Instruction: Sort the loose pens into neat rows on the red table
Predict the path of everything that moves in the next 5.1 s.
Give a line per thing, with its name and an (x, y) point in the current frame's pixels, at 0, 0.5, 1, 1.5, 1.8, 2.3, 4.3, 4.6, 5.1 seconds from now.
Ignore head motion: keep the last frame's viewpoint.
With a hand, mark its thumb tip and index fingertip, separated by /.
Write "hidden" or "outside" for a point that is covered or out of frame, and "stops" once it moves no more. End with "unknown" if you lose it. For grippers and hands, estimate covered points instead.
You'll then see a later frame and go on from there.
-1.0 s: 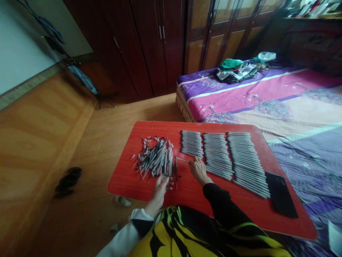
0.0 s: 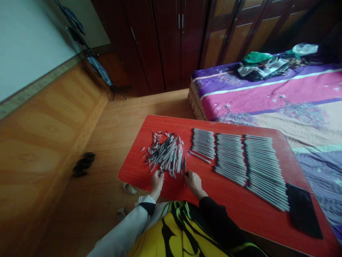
grey pen: hidden hidden (166, 163) (170, 166) (170, 163) (171, 164) hidden (180, 170) (180, 169)
left hand: (165, 173)/(164, 174) (170, 165)/(169, 164) (171, 166)/(169, 165) (171, 164)/(171, 165) (173, 162)/(173, 164) (174, 163)/(174, 163) unknown
right hand: (187, 175)/(187, 175) (186, 174)/(187, 173) (185, 171)/(186, 172) (188, 180)/(187, 182) (188, 184)/(187, 185) (188, 185)/(187, 185) (194, 180)/(193, 177) stops

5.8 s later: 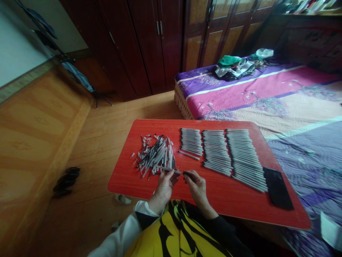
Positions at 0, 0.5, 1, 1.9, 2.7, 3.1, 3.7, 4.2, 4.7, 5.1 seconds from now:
grey pen: (170, 170) (171, 170) (171, 171) (171, 172) (171, 174) (172, 176) (171, 176) (170, 177) (161, 176) (148, 180)
left hand: (174, 170)/(173, 167) (174, 171)/(173, 167) (174, 170)/(172, 168) (175, 172)/(173, 170) (175, 174)/(172, 172) (174, 174)/(172, 173) (174, 175)/(172, 174) (173, 175)/(171, 173) (163, 175)/(162, 173) (151, 182)/(150, 181)
right hand: (185, 175)/(183, 173) (184, 175)/(182, 174) (184, 175)/(182, 175) (183, 175)/(182, 182) (180, 178)/(181, 186) (179, 180)/(181, 187) (178, 180)/(180, 189) (177, 182)/(179, 190) (167, 176)/(167, 177) (152, 174)/(151, 174)

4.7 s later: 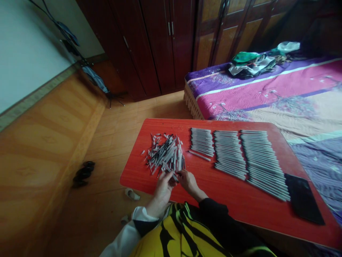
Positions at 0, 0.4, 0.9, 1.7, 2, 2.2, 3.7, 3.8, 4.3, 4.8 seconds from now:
grey pen: (171, 173) (159, 176) (158, 176) (177, 167) (185, 169) (186, 170) (189, 178) (190, 179) (193, 178) (193, 178)
left hand: (174, 172)/(172, 171) (161, 178)/(161, 177) (161, 178)/(159, 177) (179, 166)/(178, 166) (187, 167)/(185, 167) (187, 168)/(186, 167) (183, 181)/(187, 181) (184, 183)/(188, 183) (186, 183)/(189, 183) (186, 181)/(191, 182)
right hand: (177, 175)/(176, 176) (161, 172)/(160, 171) (166, 170)/(164, 170) (193, 175)/(190, 169) (199, 182)/(197, 179) (199, 182)/(197, 180) (207, 176)/(208, 176) (208, 176)/(209, 175) (204, 175)/(204, 176) (203, 178)/(202, 180)

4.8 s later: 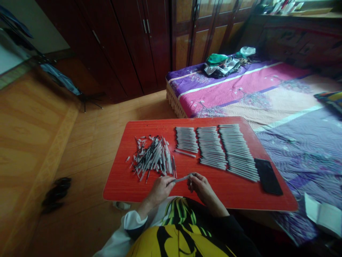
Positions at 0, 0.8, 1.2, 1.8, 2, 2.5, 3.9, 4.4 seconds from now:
grey pen: (180, 179) (186, 157) stops
grey pen: hidden hidden hidden hidden hidden hidden (156, 160) (159, 168)
left hand: (174, 182)/(179, 183) (174, 172)/(172, 161) (172, 184)/(173, 174) (166, 182)/(166, 174) (166, 181)/(166, 174) (153, 179)/(154, 175) (159, 163)/(158, 161) (161, 166)/(161, 169)
right hand: (190, 176)/(189, 178) (191, 157)/(191, 158) (188, 152)/(188, 152) (192, 153)/(192, 154) (192, 154)/(192, 155) (191, 153)/(191, 155) (173, 172)/(175, 171) (180, 175)/(179, 177)

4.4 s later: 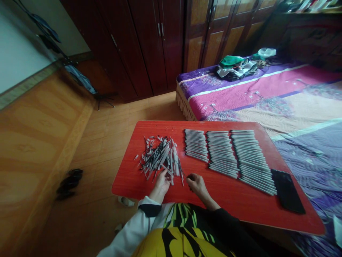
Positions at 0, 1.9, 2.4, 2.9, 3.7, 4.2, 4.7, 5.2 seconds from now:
grey pen: (166, 169) (151, 179) (149, 180) (177, 174) (182, 174) stops
left hand: (168, 168)/(168, 170) (151, 178)/(151, 177) (150, 180)/(150, 179) (178, 172)/(178, 172) (182, 173)/(182, 172) (184, 174)/(182, 173) (184, 173)/(181, 171) (183, 173)/(180, 170)
right hand: (188, 178)/(186, 181) (164, 180)/(161, 179) (159, 180)/(156, 179) (196, 181)/(195, 177) (196, 182)/(196, 179) (194, 181)/(194, 179) stops

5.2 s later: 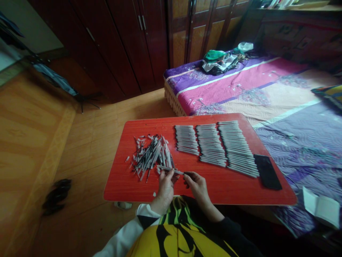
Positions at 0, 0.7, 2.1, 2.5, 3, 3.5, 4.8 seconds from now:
right hand: (184, 174)/(184, 175) (187, 177)/(186, 176) (187, 176)/(186, 180) (186, 176)/(186, 181) (188, 175)/(188, 182) (187, 175)/(187, 180) (188, 173)/(187, 185)

